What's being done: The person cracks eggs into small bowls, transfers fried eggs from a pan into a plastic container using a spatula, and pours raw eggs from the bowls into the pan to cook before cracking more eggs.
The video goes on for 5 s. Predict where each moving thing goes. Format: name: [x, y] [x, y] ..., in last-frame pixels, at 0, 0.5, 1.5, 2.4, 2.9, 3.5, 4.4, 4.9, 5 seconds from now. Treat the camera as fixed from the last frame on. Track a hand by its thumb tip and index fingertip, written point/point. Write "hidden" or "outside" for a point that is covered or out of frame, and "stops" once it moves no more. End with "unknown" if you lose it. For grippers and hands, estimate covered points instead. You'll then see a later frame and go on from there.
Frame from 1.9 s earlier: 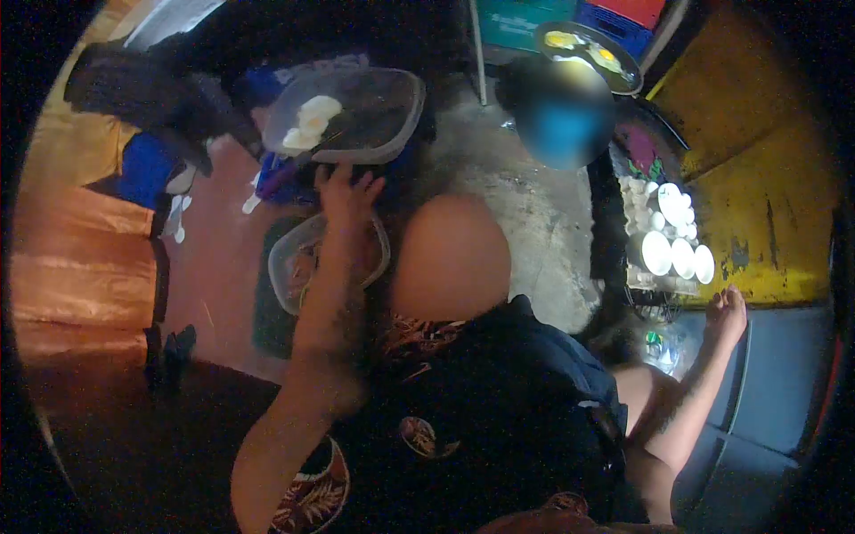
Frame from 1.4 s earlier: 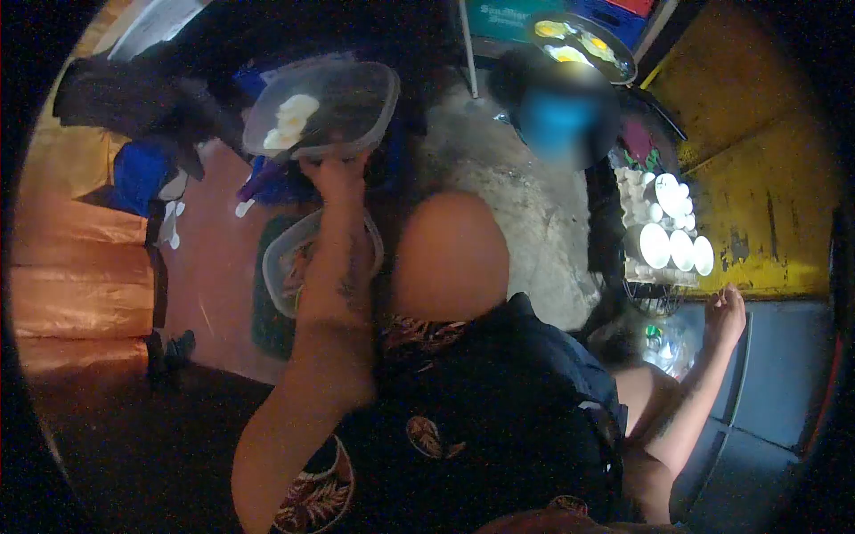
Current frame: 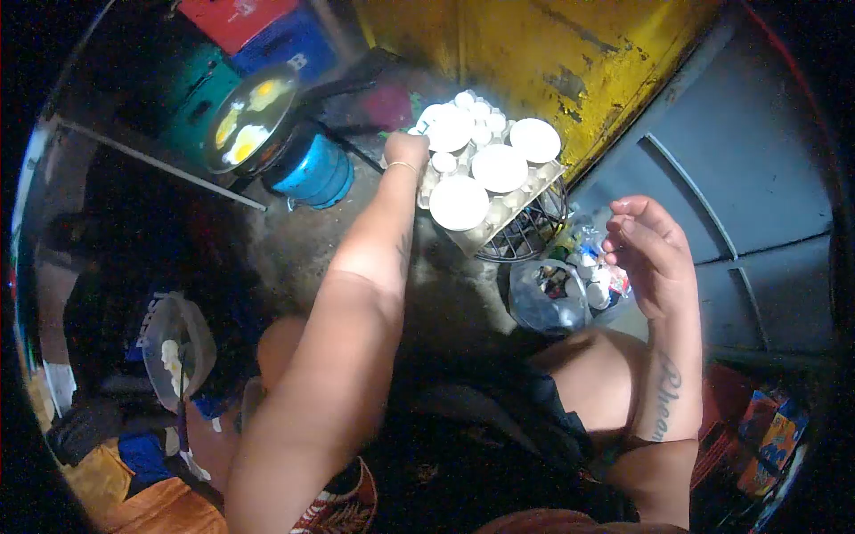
small white seasoning dish: [445, 128] [370, 127] stops
white egg: [444, 163] [444, 163] [458, 135] [568, 218] [528, 201] [497, 188] hidden hidden hidden
white egg: hidden [416, 137] hidden [417, 132] [466, 158] [443, 164] [460, 174] [469, 189] [469, 189]
left hand: [423, 137]/[418, 141] [363, 139]/[361, 138] [468, 148]/[454, 132] [421, 140]/[412, 122] [477, 170]/[461, 141] [445, 178]/[434, 160] [458, 190]/[456, 163] [459, 206]/[461, 176] [459, 207]/[462, 177]
right hand: [627, 219]/[618, 206] [628, 218]/[619, 211] [580, 191]/[562, 199] [572, 200]/[563, 196] [539, 183]/[519, 186] [508, 174]/[484, 173] [468, 185]/[471, 169] [467, 209]/[476, 189] [467, 209]/[475, 191]

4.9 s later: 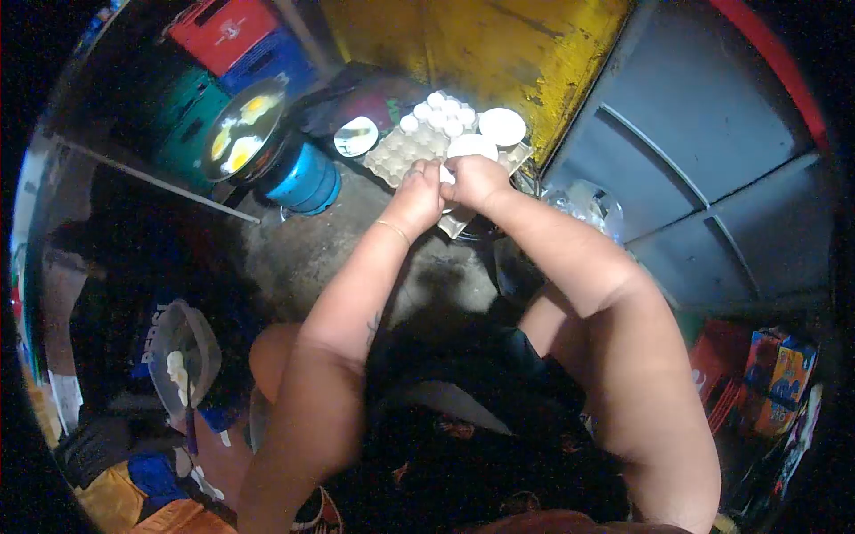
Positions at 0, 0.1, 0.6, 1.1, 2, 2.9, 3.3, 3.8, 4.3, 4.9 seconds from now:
white egg: [445, 174] [445, 173] [448, 175] [448, 172] [449, 175] [443, 176] [563, 175] hidden hidden hidden
left hand: [437, 188]/[437, 162] [438, 188]/[437, 162] [442, 188]/[438, 161] [437, 185]/[438, 159] [441, 186]/[442, 163] [425, 189]/[430, 161] [482, 177]/[470, 153] [559, 252]/[566, 238] [546, 240]/[555, 233] [422, 155]/[418, 141]
right hand: [445, 189]/[451, 172] [444, 188]/[451, 174] [446, 184]/[453, 177] [446, 186]/[449, 173] [452, 185]/[453, 177] [465, 187]/[458, 173] [573, 183]/[567, 171] [597, 232]/[596, 222] [539, 170]/[547, 167] [553, 147]/[549, 144]

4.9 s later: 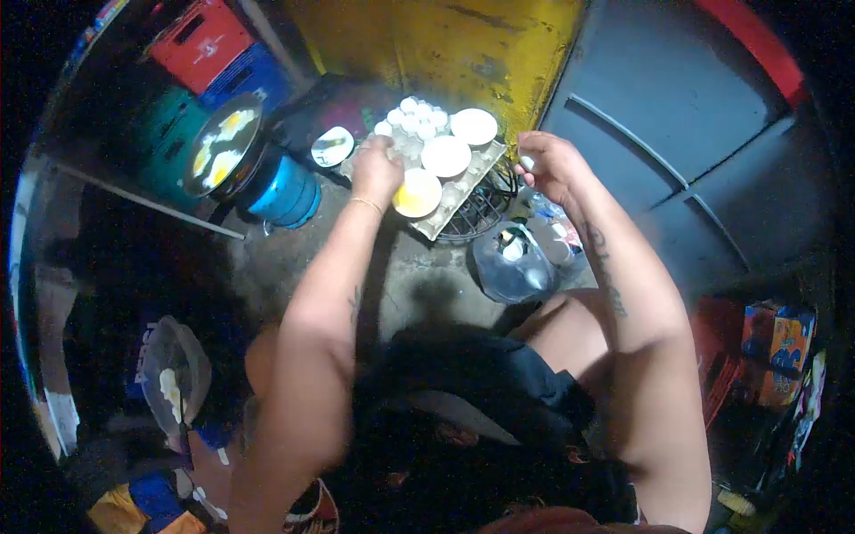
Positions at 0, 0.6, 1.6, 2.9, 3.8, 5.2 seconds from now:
white egg: [526, 163] [501, 146] [497, 151] [479, 140] hidden hidden
white egg: hidden hidden hidden [428, 113] [440, 133] [449, 145]
left hand: [395, 158]/[390, 144] [408, 123]/[411, 113] [410, 132]/[403, 118] [435, 121]/[422, 102] [438, 141]/[442, 127] [432, 149]/[441, 133]
right hand: [521, 139]/[518, 136] [495, 128]/[490, 127] [493, 134]/[486, 136] [485, 126]/[471, 129] [446, 140]/[445, 124] [460, 152]/[451, 136]

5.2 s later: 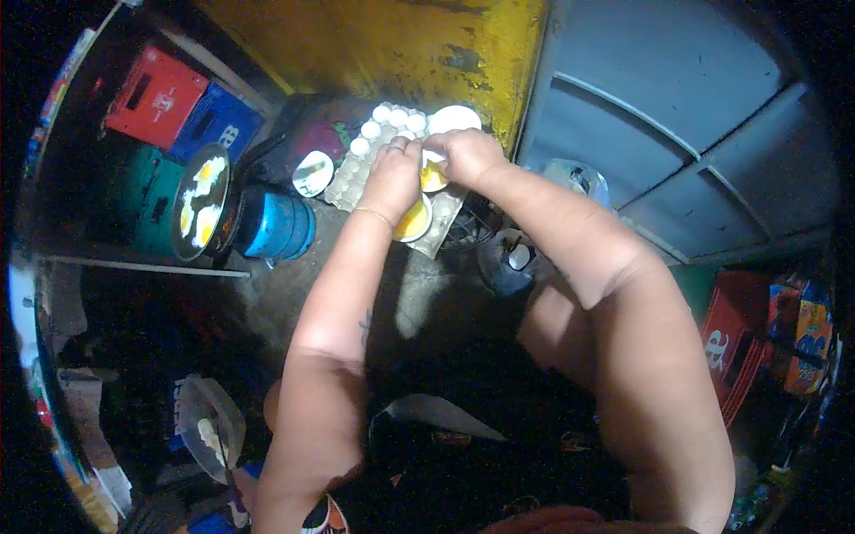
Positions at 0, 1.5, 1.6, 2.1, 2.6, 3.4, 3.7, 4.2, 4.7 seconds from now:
white egg: hidden [599, 213] [593, 210] [561, 192] [520, 172] [468, 144] [460, 138] [474, 128] hidden
white egg: [429, 158] [540, 190] [553, 215] hidden hidden hidden hidden hidden hidden
white egg: [406, 140] [406, 140] [406, 140] [406, 140] [403, 134] [442, 129] [425, 108] [432, 106] [457, 108]
left hand: [411, 166]/[417, 146] [540, 200]/[523, 179] [559, 221]/[541, 202] [506, 151]/[500, 140] [415, 142]/[393, 137] [454, 138]/[434, 109] [441, 128]/[416, 96] [417, 103]/[432, 102] [451, 114]/[446, 95]
right hand: [441, 164]/[429, 147] [586, 224]/[572, 210] [591, 230]/[578, 213] [579, 203]/[560, 164] [496, 156]/[500, 162] [467, 121]/[452, 127] [462, 121]/[449, 125] [446, 104]/[442, 101] [451, 120]/[451, 103]

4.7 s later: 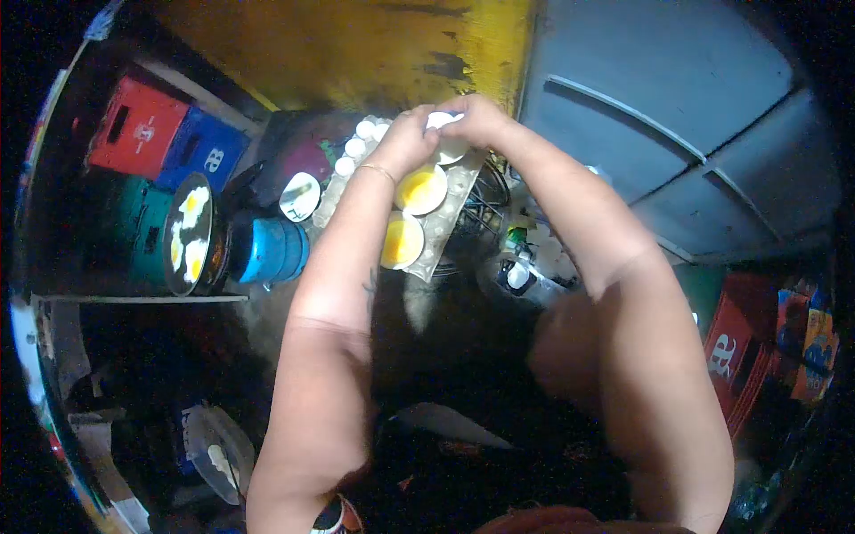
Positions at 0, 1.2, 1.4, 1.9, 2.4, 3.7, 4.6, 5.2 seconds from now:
small white seasoning dish: [299, 196] [299, 196] [299, 196] [299, 196] [299, 196] [291, 213] [344, 339] [312, 309]
white egg: hidden hidden hidden hidden [421, 154] [378, 178] stops
white egg: [442, 121] [440, 123] [465, 108] [566, 224] hidden hidden hidden hidden
left hand: [436, 129]/[430, 107] [426, 138]/[429, 111] [418, 131]/[406, 114] [557, 228]/[540, 194] [345, 232]/[332, 220] [287, 236]/[292, 234] [320, 364]/[319, 355] [289, 334]/[291, 330]
right hand: [437, 135]/[436, 115] [457, 130]/[446, 114] [462, 119]/[458, 96] [579, 226]/[582, 203] [425, 179]/[410, 150] [568, 302]/[559, 271] [367, 370]/[338, 339] [333, 257]/[334, 244]

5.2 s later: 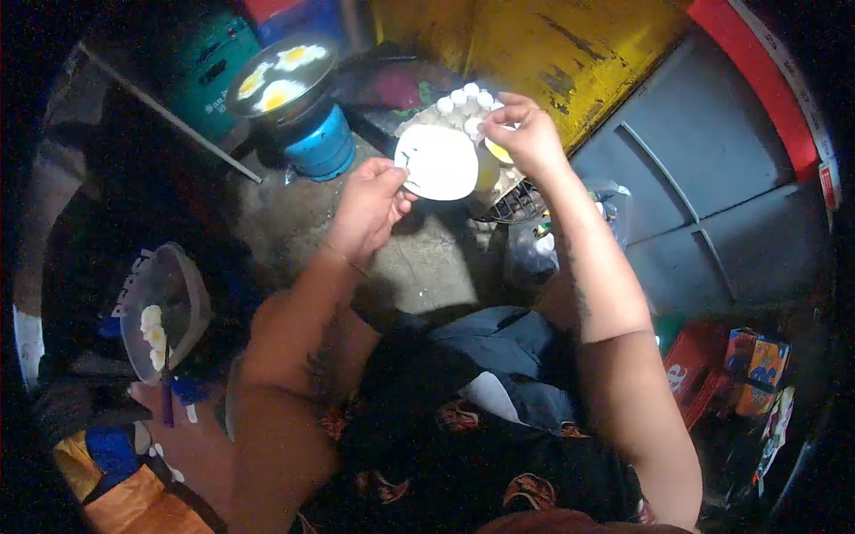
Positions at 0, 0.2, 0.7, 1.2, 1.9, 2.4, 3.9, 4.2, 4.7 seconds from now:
small white seasoning dish: [436, 162] [414, 147] [410, 147] [429, 154] [436, 160] [434, 160] [451, 160] [437, 154] [432, 118]
left hand: [405, 169]/[404, 169] [385, 156]/[384, 156] [383, 155]/[379, 155] [404, 163]/[399, 161] [410, 167]/[407, 166] [407, 167]/[404, 165] [427, 165]/[424, 165] [414, 159]/[411, 159] [418, 129]/[417, 127]
right hand: [483, 133]/[484, 127] [490, 136]/[496, 135] [489, 152]/[492, 142] [453, 158]/[453, 136] [510, 129]/[516, 127] [510, 138]/[514, 128] [536, 120]/[540, 116] [543, 116]/[546, 111] [538, 119]/[540, 116]

